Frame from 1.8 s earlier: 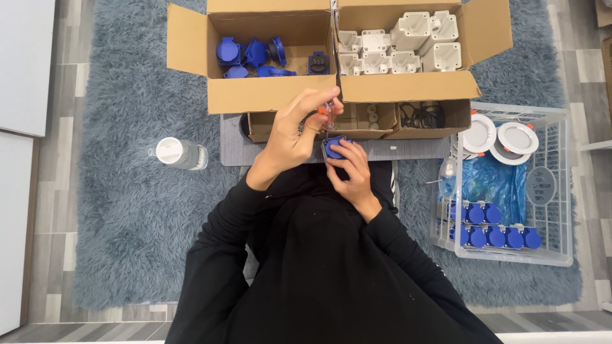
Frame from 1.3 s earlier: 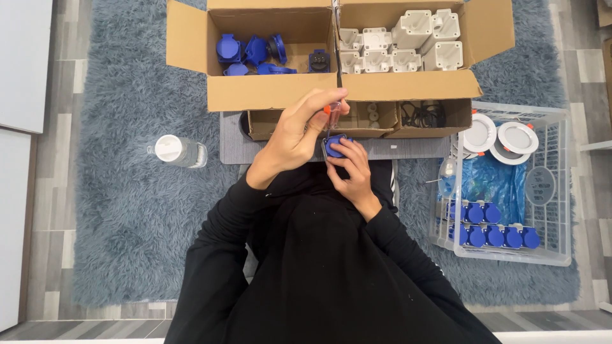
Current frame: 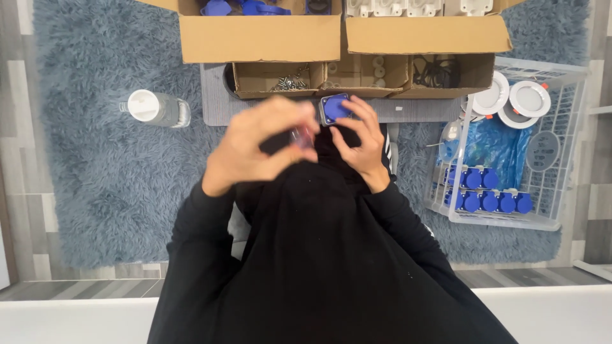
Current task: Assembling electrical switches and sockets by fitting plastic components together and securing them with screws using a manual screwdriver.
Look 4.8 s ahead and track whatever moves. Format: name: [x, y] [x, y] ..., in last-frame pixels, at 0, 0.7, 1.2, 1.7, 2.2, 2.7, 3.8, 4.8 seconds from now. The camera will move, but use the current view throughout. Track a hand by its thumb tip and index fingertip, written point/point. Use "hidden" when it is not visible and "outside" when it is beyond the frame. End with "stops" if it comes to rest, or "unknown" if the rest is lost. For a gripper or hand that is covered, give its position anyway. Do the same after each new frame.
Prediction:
orange-handled screwdriver: [304, 140] [322, 173] stops
assembled blue and white socket: [335, 109] [338, 117] [321, 134] [318, 128] [320, 132] [322, 135] stops
left hand: [315, 154]/[315, 111] [331, 177]/[335, 167] [314, 138]/[314, 113] [309, 135]/[307, 108] [324, 150]/[307, 120] [327, 156]/[306, 121] [321, 156]/[313, 108] [315, 144]/[317, 114]
right hand: [332, 124]/[336, 118] [330, 129]/[351, 103] [316, 149]/[327, 124] [312, 154]/[333, 113] [326, 146]/[333, 119] [322, 152]/[332, 122] [328, 150]/[336, 114] [322, 158]/[331, 117]

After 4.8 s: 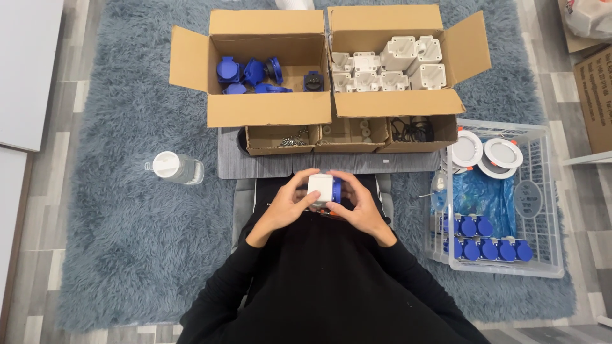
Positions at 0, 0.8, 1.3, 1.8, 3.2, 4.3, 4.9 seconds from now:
assembled blue and white socket: [324, 189] [324, 187] [325, 188] [327, 188] [328, 190] [328, 188] [388, 178]
left hand: [318, 195]/[318, 171] [318, 199]/[317, 172] [319, 204]/[317, 172] [322, 208]/[319, 172] [325, 211]/[321, 177] [324, 206]/[321, 178] [315, 190]/[311, 175]
right hand: [325, 207]/[330, 172] [325, 207]/[329, 170] [325, 203]/[330, 173] [331, 193]/[330, 172] [337, 195]/[331, 172] [342, 187]/[332, 166] [391, 185]/[393, 161]

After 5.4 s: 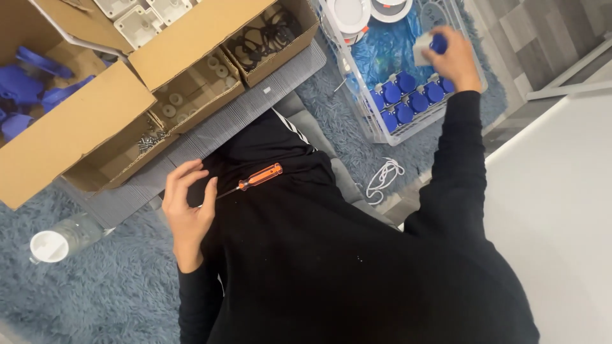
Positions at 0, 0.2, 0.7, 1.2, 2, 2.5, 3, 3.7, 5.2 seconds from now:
assembled blue and white socket: [429, 48] [421, 61] [422, 78] hidden hidden hidden hidden hidden hidden
blue lidded socket front: [43, 63] [43, 63] [43, 63] [43, 63] [68, 49] [25, 65] [153, 162] [190, 162] [205, 146]
left hand: [214, 179]/[206, 174] [213, 179]/[203, 173] [206, 189]/[202, 184] [37, 71]/[1, 51] [79, 62]/[37, 40] [54, 85]/outside [183, 177]/[119, 128] [211, 175]/[181, 140] [218, 148]/[205, 134]
right hand: [428, 53]/[431, 33] [417, 67]/[419, 49] [404, 72]/[418, 70] [398, 66]/[413, 55] [316, 47]/[307, 22] [267, 56]/[274, 49] [255, 53]/[281, 55] [235, 53]/[273, 41] [279, 35]/[274, 24]

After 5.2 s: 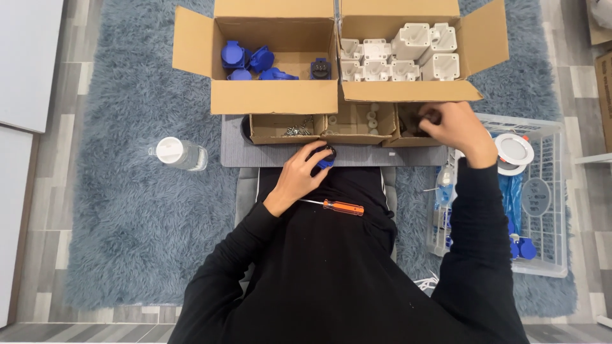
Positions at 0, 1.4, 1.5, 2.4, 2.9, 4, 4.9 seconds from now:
blue lidded socket front: [322, 159] [334, 153] stops
black rubber gasket: [427, 118] [336, 157] stops
left hand: [328, 166]/[331, 151] [327, 160]/[330, 162] [326, 159]/[328, 161] [325, 156]/[326, 157] [325, 157]/[328, 159] [327, 158]/[329, 158] [325, 165]/[326, 162]
right hand: [422, 125]/[423, 117] [348, 161]/[346, 161] [347, 159]/[345, 159] stops

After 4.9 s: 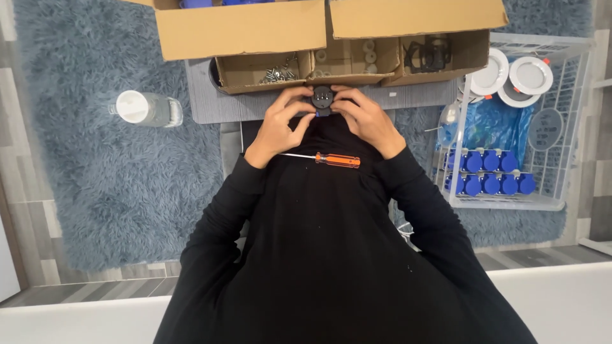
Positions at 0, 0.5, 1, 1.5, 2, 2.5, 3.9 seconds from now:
blue lidded socket front: [322, 99] [323, 101] [323, 102] [323, 101] [327, 111] [327, 126] [298, 103]
black rubber gasket: [322, 99] [324, 100] [323, 102] [324, 101] [327, 113] [328, 127] [301, 104]
white socket housing: outside outside outside outside outside outside [427, 60]
left hand: [314, 113]/[315, 110] [327, 116]/[307, 88] [328, 118]/[306, 86] [327, 118]/[308, 88] [327, 125]/[315, 95] [332, 146]/[323, 106] [287, 110]/[291, 80]
right hand: [334, 104]/[332, 105] [334, 107]/[332, 106] [333, 109]/[332, 108] [334, 110]/[335, 108] [340, 101]/[338, 95] [345, 112]/[339, 108] [463, 53]/[446, 49]

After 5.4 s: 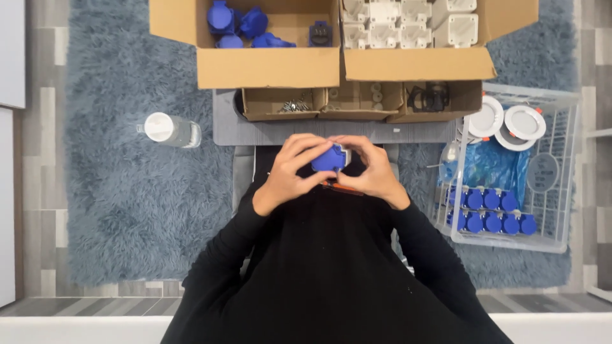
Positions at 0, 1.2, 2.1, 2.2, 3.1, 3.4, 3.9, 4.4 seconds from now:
blue lidded socket front: [327, 159] [296, 148] [297, 152] [297, 152] [299, 153] [301, 153] [309, 157] [324, 165]
white socket housing: [342, 156] [310, 142] [311, 147] [312, 147] [316, 148] [317, 147] [315, 144] [322, 147]
left hand: [336, 173]/[332, 143] [311, 143]/[308, 127] [308, 144]/[308, 130] [309, 143]/[309, 130] [307, 142]/[312, 131] [310, 145]/[312, 131] [321, 152]/[316, 132] [341, 170]/[324, 137]
right hand: [331, 175]/[336, 141] [335, 109]/[335, 110] [331, 102]/[346, 112] [331, 101]/[344, 112] [333, 158]/[332, 145] [333, 158]/[331, 149] [335, 156]/[331, 151] [338, 146]/[335, 141]

